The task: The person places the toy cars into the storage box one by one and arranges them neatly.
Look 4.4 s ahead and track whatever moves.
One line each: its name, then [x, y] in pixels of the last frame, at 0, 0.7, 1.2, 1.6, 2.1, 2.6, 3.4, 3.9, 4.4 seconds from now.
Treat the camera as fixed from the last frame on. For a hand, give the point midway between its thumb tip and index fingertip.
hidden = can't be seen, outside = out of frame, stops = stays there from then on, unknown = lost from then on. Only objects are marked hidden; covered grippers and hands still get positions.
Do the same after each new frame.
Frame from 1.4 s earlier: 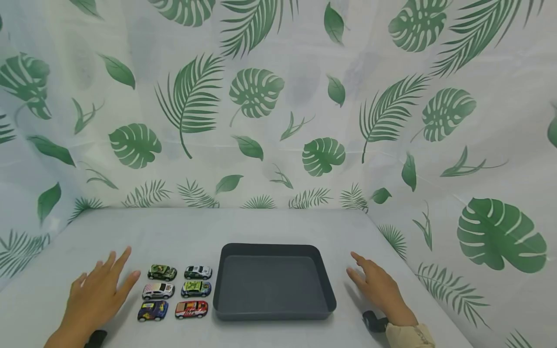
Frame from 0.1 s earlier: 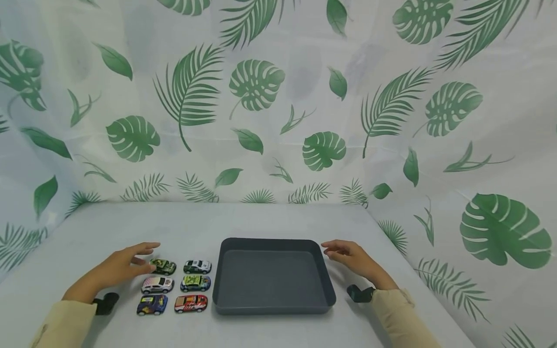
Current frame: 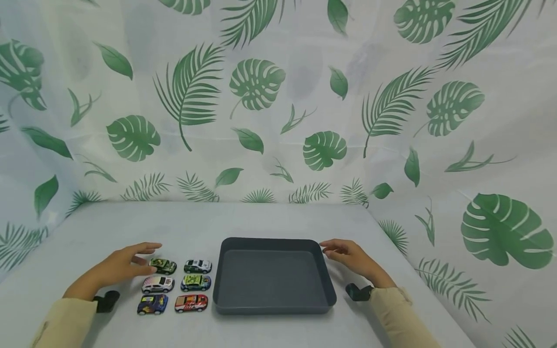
green camouflage toy car: [163, 266] [163, 266] [165, 265] [165, 258] [170, 250] [179, 247] [196, 244] [209, 242] [220, 241]
left hand: [170, 255] [174, 262] [173, 265] [175, 258] [180, 251] [190, 249] [206, 246] [219, 244] [230, 243]

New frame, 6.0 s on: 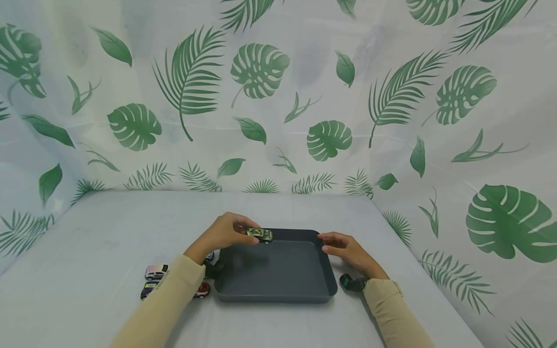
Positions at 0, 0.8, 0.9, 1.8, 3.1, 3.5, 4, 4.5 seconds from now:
green camouflage toy car: [259, 234] [271, 232] [273, 232] [288, 235] [295, 245] [294, 248] stops
left hand: [269, 235] [279, 232] [281, 232] [297, 236] [303, 245] stops

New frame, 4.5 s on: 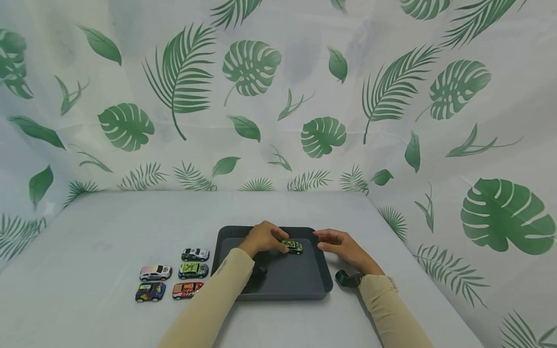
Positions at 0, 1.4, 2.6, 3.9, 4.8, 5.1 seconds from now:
left hand: [298, 245] [282, 245] [244, 248] [197, 246] [175, 251] [171, 259]

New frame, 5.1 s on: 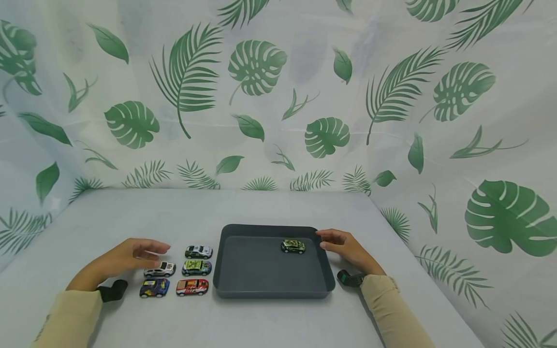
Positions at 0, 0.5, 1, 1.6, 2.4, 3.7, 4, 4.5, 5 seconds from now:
white and pink toy car: [159, 269] [159, 269] [160, 268] [163, 261] [171, 251] [188, 250] [193, 248] [207, 247] [221, 247]
left hand: [176, 256] [172, 264] [171, 266] [175, 259] [186, 250] [202, 248] [207, 248] [221, 247] [233, 246]

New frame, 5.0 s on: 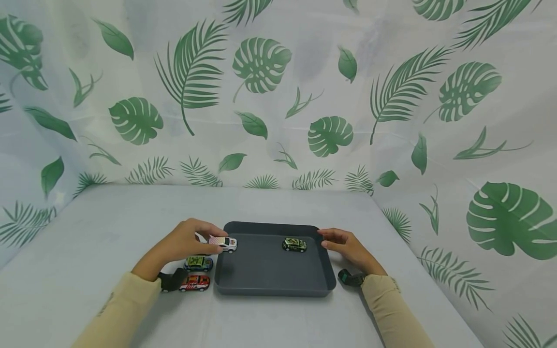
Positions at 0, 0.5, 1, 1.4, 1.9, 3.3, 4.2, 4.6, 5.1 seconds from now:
white and pink toy car: [223, 244] [235, 240] [247, 238] [256, 237] [266, 238] [291, 246] [297, 253] stops
left hand: [235, 243] [247, 240] [257, 237] [266, 237] [276, 238] [299, 246] [307, 252] stops

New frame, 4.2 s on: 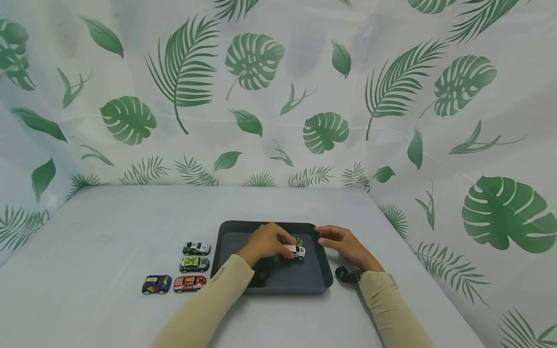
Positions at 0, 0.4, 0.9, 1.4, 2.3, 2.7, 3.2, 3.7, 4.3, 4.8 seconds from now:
left hand: [304, 250] [304, 254] [302, 254] [298, 243] [276, 252] [265, 252] [249, 254] [230, 254] [204, 252] [186, 253]

